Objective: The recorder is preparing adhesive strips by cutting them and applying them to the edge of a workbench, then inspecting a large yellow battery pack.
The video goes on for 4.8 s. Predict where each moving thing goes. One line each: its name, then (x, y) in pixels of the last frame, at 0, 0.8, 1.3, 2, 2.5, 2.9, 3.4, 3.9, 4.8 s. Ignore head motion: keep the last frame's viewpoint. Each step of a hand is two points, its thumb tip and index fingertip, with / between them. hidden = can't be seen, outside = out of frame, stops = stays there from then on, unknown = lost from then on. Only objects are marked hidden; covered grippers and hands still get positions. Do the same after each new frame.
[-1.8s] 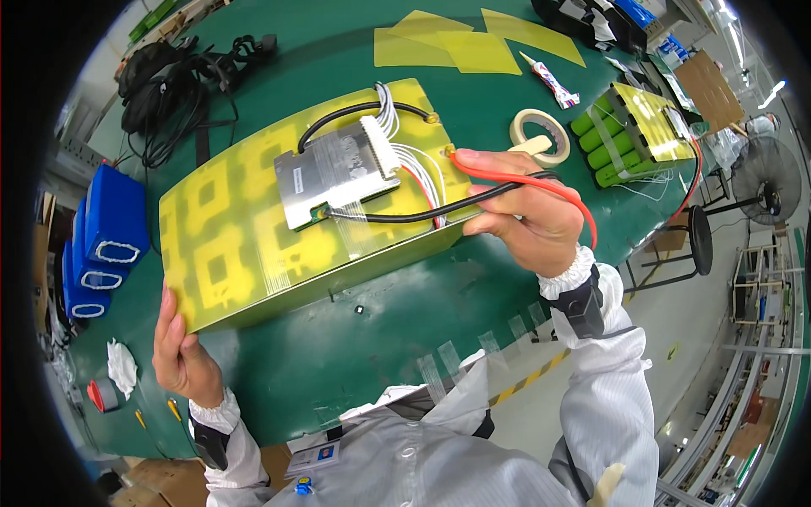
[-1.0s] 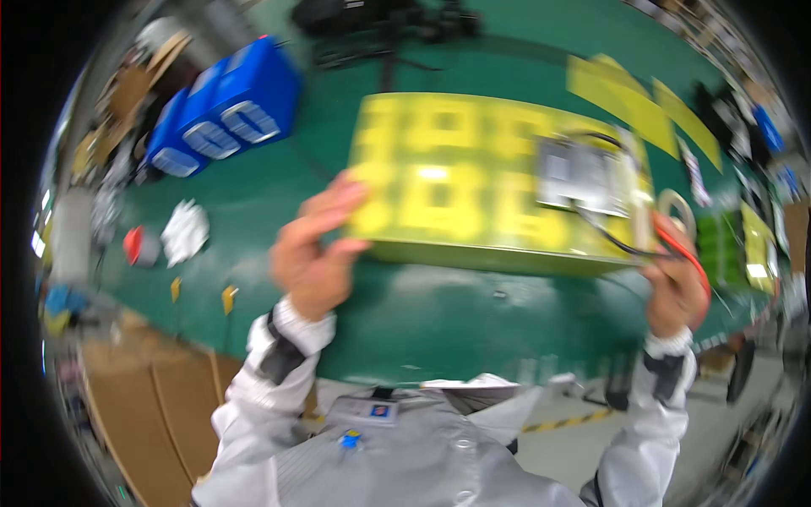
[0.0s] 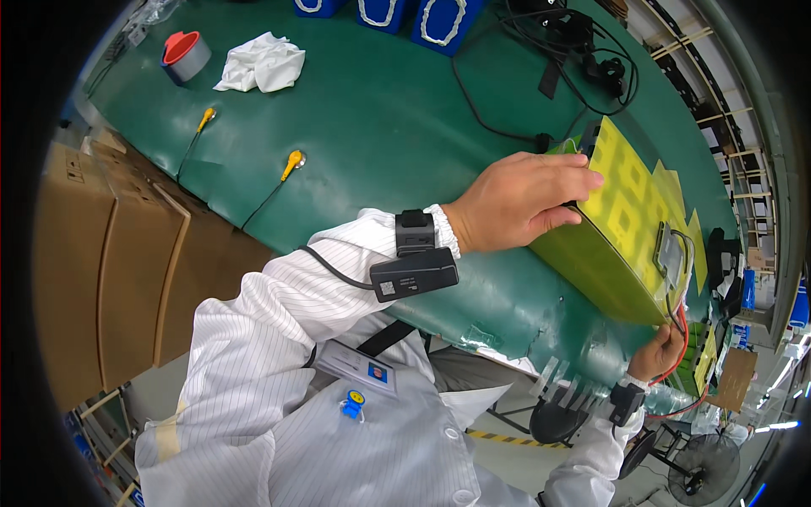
large yellow insulation sheet: (668, 196) (668, 196) (668, 196) (668, 196) (668, 196) (666, 212) (646, 208) (630, 193) (642, 215)
left hand: (571, 218)/(585, 195) (568, 220)/(598, 224) (605, 249)/(635, 254) (592, 252)/(613, 254) (567, 254)/(592, 257) (574, 252)/(599, 255) (573, 254)/(596, 258) (570, 256)/(594, 259) (588, 249)/(612, 252)
right hand: (664, 327)/(667, 324) (655, 312)/(669, 308) (653, 309)/(665, 310) (692, 291)/(693, 291) (659, 224)/(674, 223) (641, 216)/(651, 206) (622, 216)/(641, 196) (620, 206)/(642, 194) (626, 242)/(655, 224)

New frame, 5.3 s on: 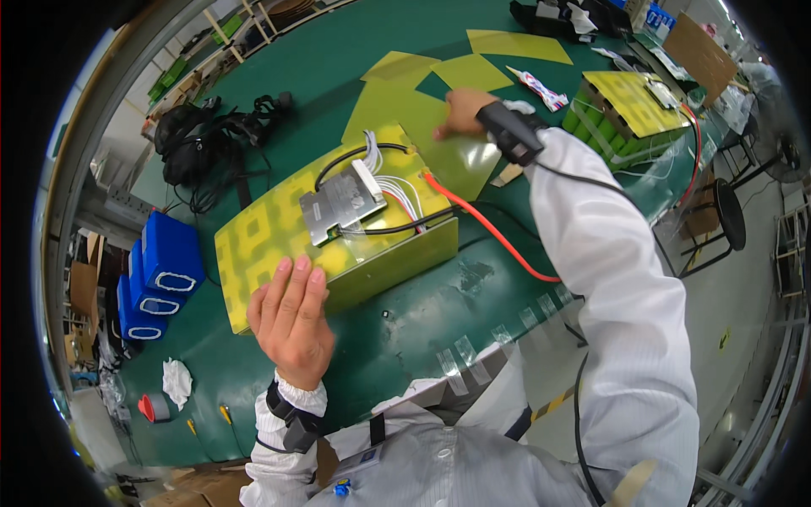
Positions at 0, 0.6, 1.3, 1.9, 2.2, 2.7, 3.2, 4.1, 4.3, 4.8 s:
large yellow battery pack: (332, 228) (345, 224) (337, 223) (337, 222) (325, 230) (300, 250) (306, 257) (325, 229) (328, 226) (344, 230)
large yellow insulation sheet: (424, 133) (471, 195) (436, 199) (442, 186) (457, 151) (465, 113) (518, 146) (429, 113) (409, 132) (409, 132)
left hand: (313, 291)/(316, 268) (289, 289)/(288, 264) (287, 297)/(284, 272) (292, 293)/(291, 269) (301, 299)/(306, 277) (329, 285)/(333, 259) (356, 277)/(344, 246) (317, 298)/(323, 277) (313, 296)/(316, 276) (313, 281)/(315, 259)
right hand: (434, 144)/(456, 117) (465, 180)/(472, 183) (441, 173)/(429, 195) (445, 172)/(448, 169) (482, 123)/(476, 127) (529, 87)/(519, 71) (705, 98)/(672, 68) (446, 95)/(446, 92) (448, 101)/(451, 95) (466, 311)/(472, 250)

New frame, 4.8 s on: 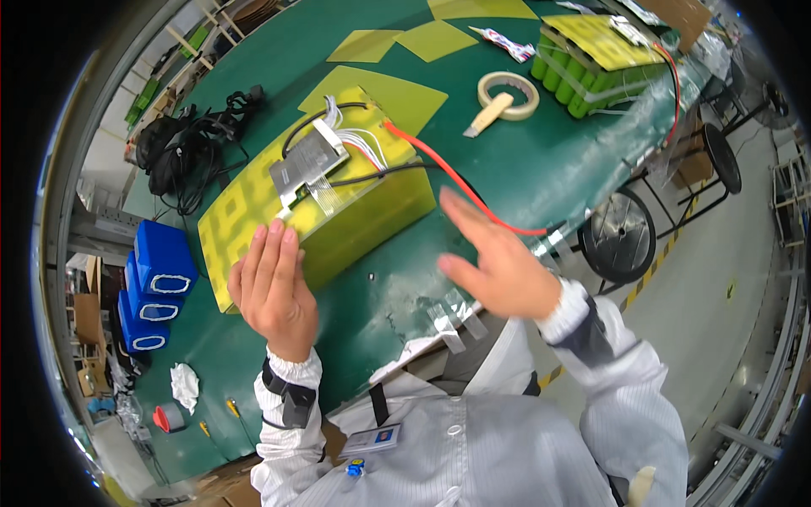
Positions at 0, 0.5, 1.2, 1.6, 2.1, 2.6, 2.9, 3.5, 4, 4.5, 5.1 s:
large yellow insulation sheet: (380, 101) (380, 101) (374, 106) (399, 117) (373, 104) (417, 111) (450, 137) (448, 150) stops
left hand: (292, 252)/(290, 227) (286, 251)/(285, 226) (274, 265)/(272, 240) (263, 272)/(256, 246) (264, 272)/(257, 246) (262, 274)/(252, 248) (266, 270)/(257, 244) (265, 275)/(256, 249) (268, 276)/(254, 250) (272, 267)/(254, 239) (270, 268)/(242, 243)
right hand: (449, 263)/(448, 199) (423, 213)/(439, 141) (408, 136)/(399, 120) (424, 162)/(432, 149) (405, 106)/(414, 83) (432, 91)/(432, 85) (479, 115)/(469, 98) (475, 139)/(464, 113) (476, 148)/(465, 120) stops

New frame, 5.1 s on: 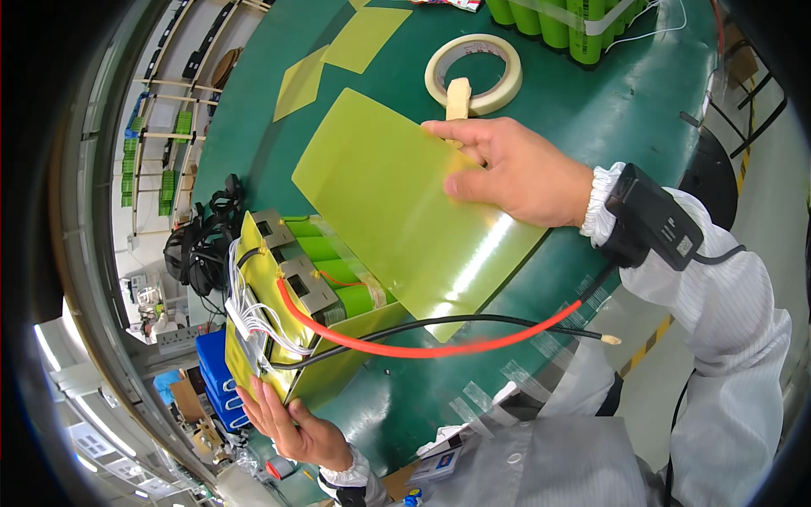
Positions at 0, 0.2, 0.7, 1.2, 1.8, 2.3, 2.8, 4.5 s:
large yellow battery pack: (304, 311) (302, 312) (306, 316) (305, 308) (304, 308) (293, 311) (282, 329) (291, 318)
large yellow insulation sheet: (416, 209) (417, 211) (415, 210) (419, 210) (422, 215) (420, 210) (431, 187) (424, 190)
left hand: (289, 397)/(260, 382) (290, 401)/(264, 383) (288, 407)/(261, 388) (285, 407)/(258, 388) (283, 404)/(258, 386) (292, 392)/(266, 375) (316, 376)/(282, 365) (308, 365)/(277, 355)
right hand: (449, 187)/(427, 137) (456, 190)/(435, 140) (456, 192)/(431, 143) (456, 188)/(435, 145) (456, 185)/(433, 138) (463, 176)/(437, 133) (473, 172)/(448, 124) (458, 175)/(443, 126)

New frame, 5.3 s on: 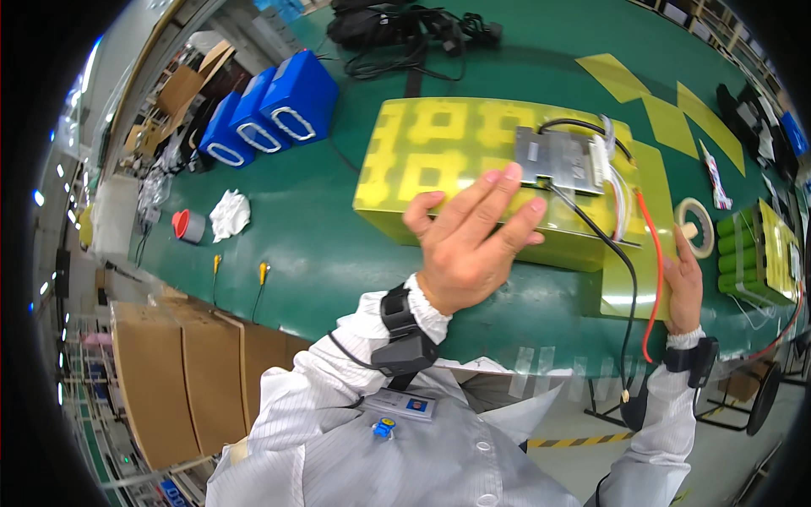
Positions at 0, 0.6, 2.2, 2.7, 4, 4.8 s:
large yellow battery pack: (501, 177) (499, 176) (495, 176) (497, 178) (509, 198) (511, 202)
large yellow insulation sheet: (644, 234) (637, 236) (640, 234) (641, 245) (638, 270) (638, 270)
left hand: (525, 234)/(538, 203) (519, 233)/(531, 202) (521, 228)/(531, 199) (542, 235)/(550, 208) (524, 201)/(535, 183) (522, 204)/(534, 184)
right hand: (663, 260)/(667, 228) (658, 261)/(665, 227) (660, 258)/(666, 225) (669, 258)/(675, 226) (622, 346)/(635, 344) (645, 385)/(638, 388)

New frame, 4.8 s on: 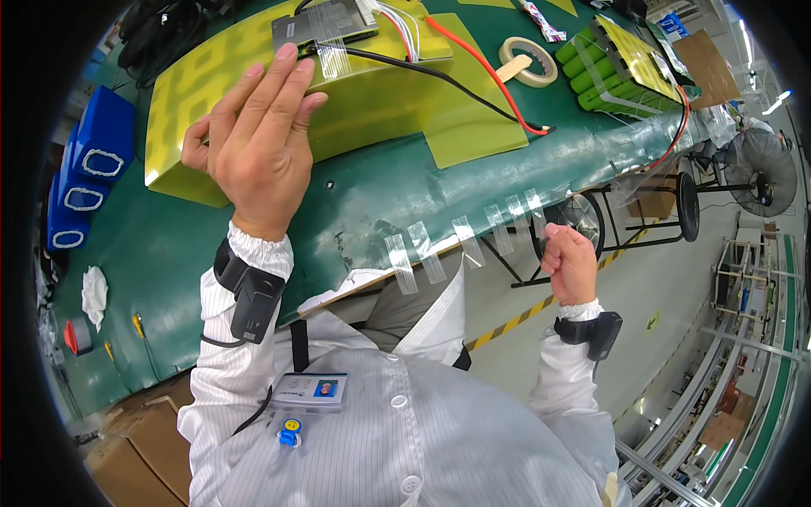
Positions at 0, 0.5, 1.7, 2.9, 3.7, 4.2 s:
clear adhesive tape strip: (536, 210) (544, 212) (538, 210) (536, 212) (546, 197) (545, 192)
right hand: (553, 226)/(548, 233) (563, 219)/(561, 225) (550, 236)/(559, 215) (552, 240)/(555, 222) (560, 191)/(561, 191) (563, 183)/(562, 185)

